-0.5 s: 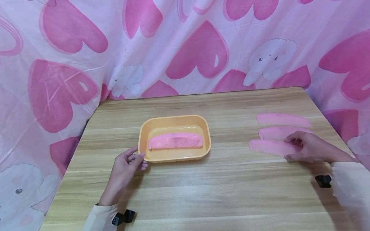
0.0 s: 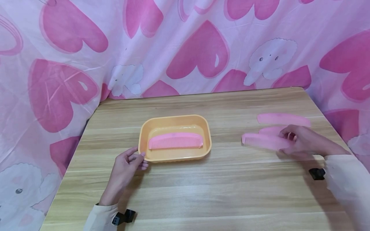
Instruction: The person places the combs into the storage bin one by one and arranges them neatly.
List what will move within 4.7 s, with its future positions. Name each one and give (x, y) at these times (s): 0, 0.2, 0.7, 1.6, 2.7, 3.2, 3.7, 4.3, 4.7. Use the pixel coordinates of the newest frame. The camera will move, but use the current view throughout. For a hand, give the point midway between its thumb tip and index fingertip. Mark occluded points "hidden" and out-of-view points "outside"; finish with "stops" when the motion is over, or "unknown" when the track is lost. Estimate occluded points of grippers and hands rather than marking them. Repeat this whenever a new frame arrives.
pink plastic comb: (271, 142) (266, 138) (246, 126) (200, 121) (176, 139) stops
right hand: (283, 146) (277, 141) (255, 130) (210, 124) (185, 140) (185, 141) (197, 129) (236, 116) (261, 118)

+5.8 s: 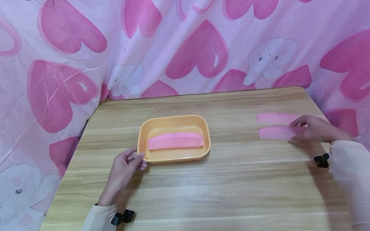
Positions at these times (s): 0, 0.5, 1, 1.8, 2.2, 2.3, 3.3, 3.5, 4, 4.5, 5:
pink plastic comb: (286, 133) (286, 133) (286, 135) (285, 136) (282, 136) (281, 136) (257, 127) (252, 124) (233, 119) (206, 119) (182, 126)
right hand: (293, 133) (293, 135) (293, 138) (294, 140) (291, 141) (290, 141) (267, 131) (262, 128) (243, 123) (217, 121) (193, 128)

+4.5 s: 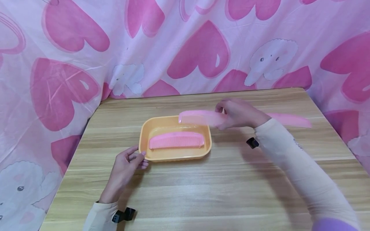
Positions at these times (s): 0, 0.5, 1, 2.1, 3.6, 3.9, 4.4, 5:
pink plastic comb: (208, 118) (184, 125) (177, 135) (178, 139) stops
right hand: (218, 121) (195, 127) (186, 136) (191, 133) (283, 122) (288, 121) (290, 121) (290, 125)

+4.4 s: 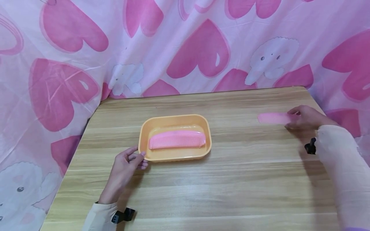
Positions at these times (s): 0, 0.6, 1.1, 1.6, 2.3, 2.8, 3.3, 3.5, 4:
pink plastic comb: (284, 119) (284, 121) (283, 125) (276, 125) (258, 120) (241, 118) (218, 119) (207, 120) (184, 127)
right hand: (291, 121) (291, 124) (289, 129) (282, 129) (264, 123) (248, 121) (226, 120) (216, 121) (195, 128)

